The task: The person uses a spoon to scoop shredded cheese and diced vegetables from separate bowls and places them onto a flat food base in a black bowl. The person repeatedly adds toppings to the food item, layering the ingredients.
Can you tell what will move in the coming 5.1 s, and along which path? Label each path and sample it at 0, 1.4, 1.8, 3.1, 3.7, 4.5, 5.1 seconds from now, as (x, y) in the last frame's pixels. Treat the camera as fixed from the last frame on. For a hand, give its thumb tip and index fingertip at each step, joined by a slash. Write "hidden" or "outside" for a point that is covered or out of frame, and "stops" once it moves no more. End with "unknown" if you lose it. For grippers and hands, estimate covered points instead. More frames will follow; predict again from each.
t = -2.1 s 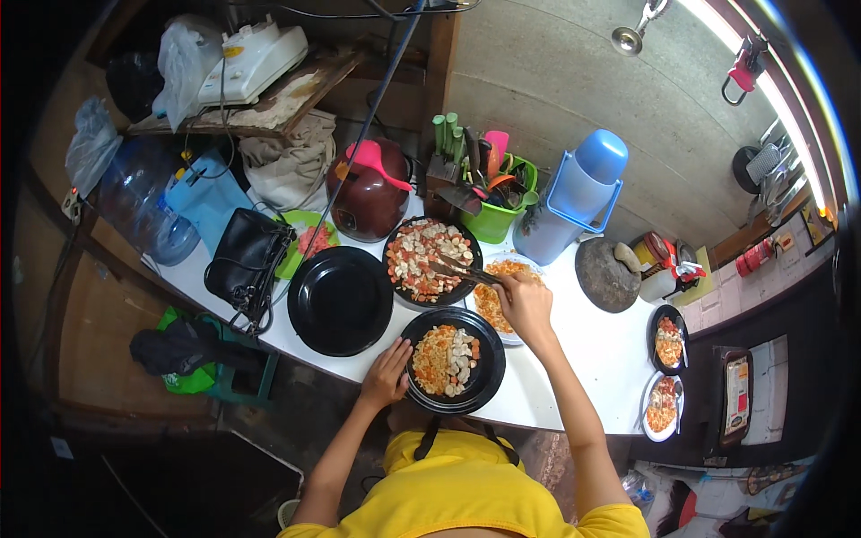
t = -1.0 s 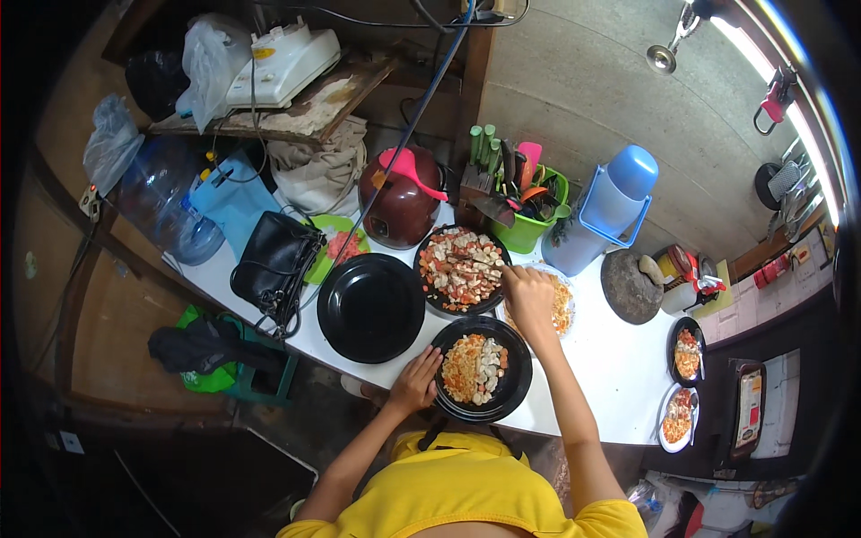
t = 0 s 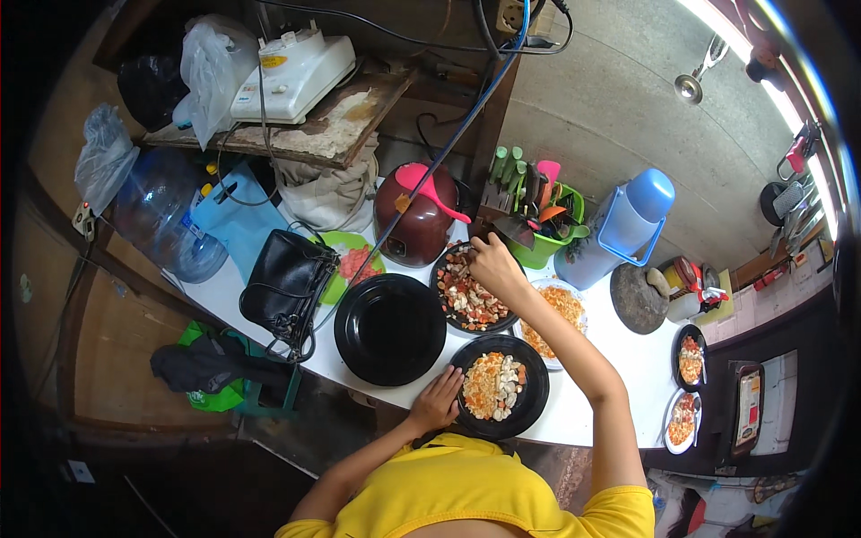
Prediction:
metal serving tongs: (468, 258) (474, 264) (484, 263) (558, 404) (550, 417) (557, 400) (551, 386)
right hand: (482, 271)/(487, 270) (490, 272)/(495, 270) (497, 274)/(501, 272) (587, 418)/(586, 410) (570, 432)/(571, 433) (577, 416)/(580, 405) (575, 386)/(574, 380)

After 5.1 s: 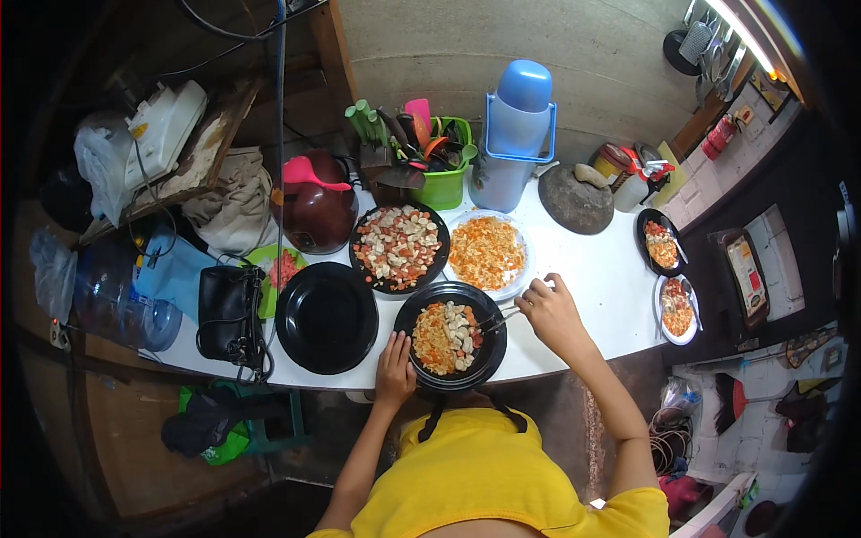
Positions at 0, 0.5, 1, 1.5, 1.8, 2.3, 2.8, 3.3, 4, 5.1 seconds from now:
metal serving tongs: (502, 317) (500, 320) (506, 320) (502, 318) (502, 323) (501, 319) (511, 322) (503, 340) (507, 341) (505, 331)
right hand: (528, 309)/(525, 303) (525, 312)/(521, 307) (541, 311)/(534, 309) (532, 309)/(528, 305) (530, 314)/(527, 309) (523, 309)/(526, 306) (536, 308)/(536, 306) (533, 326)/(529, 325) (535, 334)/(532, 328) (537, 322)/(529, 317)

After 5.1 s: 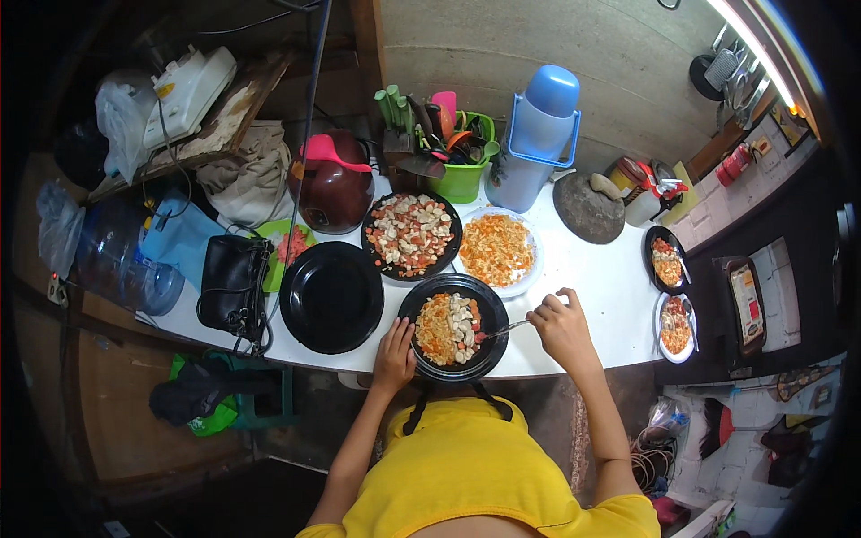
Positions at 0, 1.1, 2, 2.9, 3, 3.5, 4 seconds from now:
metal serving tongs: (507, 328) (460, 267) (430, 265) (414, 255) (426, 250) (466, 256) (454, 257)
right hand: (540, 322)/(533, 317) (489, 273)/(486, 264) (460, 264)/(461, 260) (443, 257)/(445, 252) (451, 251)/(453, 246) (495, 258)/(493, 248) (480, 270)/(475, 254)

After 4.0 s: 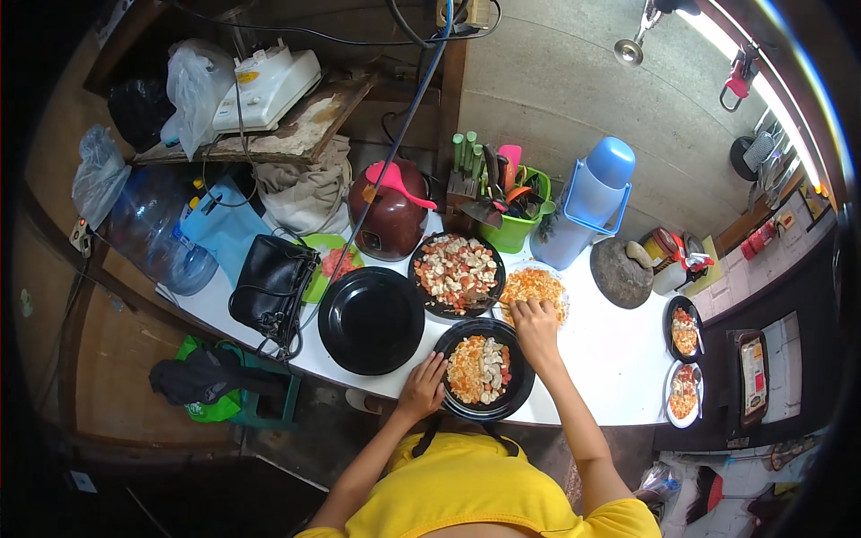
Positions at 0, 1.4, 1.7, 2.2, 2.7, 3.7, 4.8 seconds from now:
metal serving tongs: (495, 303) (489, 301) (478, 303) (469, 287) (471, 282) (476, 308) (485, 301)
right hand: (518, 318)/(515, 303) (514, 304)/(509, 290) (500, 296)/(502, 291) (484, 278)/(486, 278) (483, 275)/(483, 261) (494, 304)/(496, 305) (504, 313)/(506, 312)

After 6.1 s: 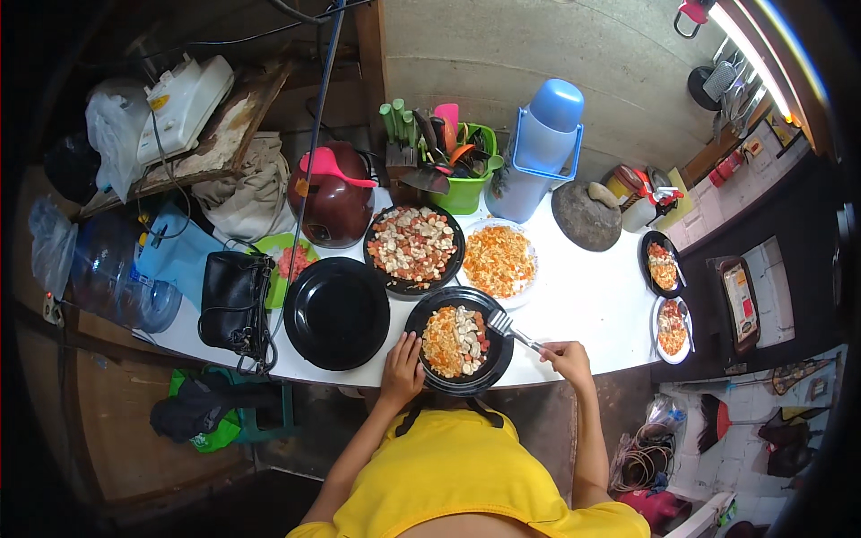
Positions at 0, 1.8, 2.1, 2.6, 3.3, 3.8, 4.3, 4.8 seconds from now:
metal serving tongs: (521, 336) (518, 335) (520, 334) (520, 329) (465, 274) (455, 263) (450, 265) (459, 250)
right hand: (540, 351)/(541, 350) (540, 343)/(542, 339) (545, 340)/(545, 336) (544, 333)/(547, 333) (490, 281)/(485, 274) (474, 272)/(471, 266) (468, 275)/(473, 269) (478, 262)/(483, 261)

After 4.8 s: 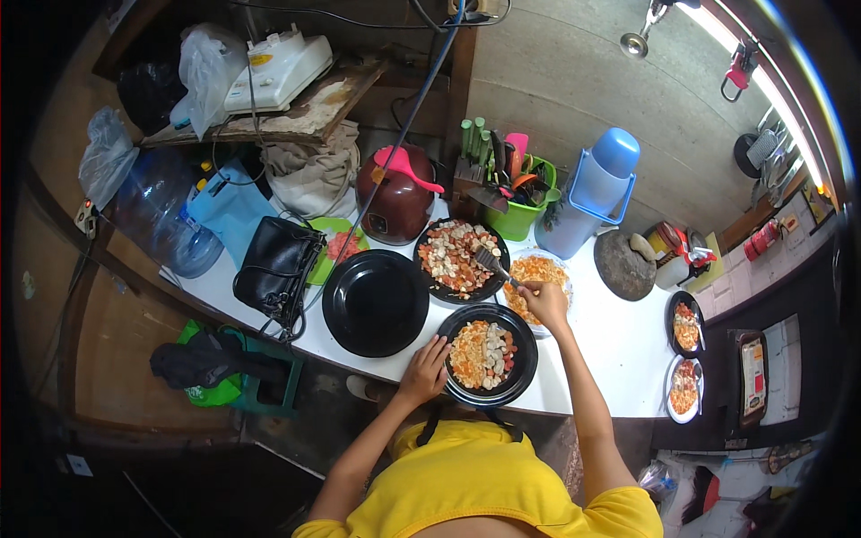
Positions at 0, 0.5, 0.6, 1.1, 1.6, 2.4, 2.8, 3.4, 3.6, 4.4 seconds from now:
metal serving tongs: (502, 272) (509, 265) (507, 261) (489, 257) (489, 259) (488, 288) (487, 283) (507, 274) (498, 288) (474, 290)
right hand: (518, 287)/(522, 287) (531, 277)/(532, 272) (531, 274)/(530, 270) (521, 268)/(519, 267) (515, 270)/(514, 264) (514, 300)/(512, 293) (514, 294)/(514, 291) (527, 287)/(530, 282) (518, 296)/(520, 290) (499, 302)/(494, 290)

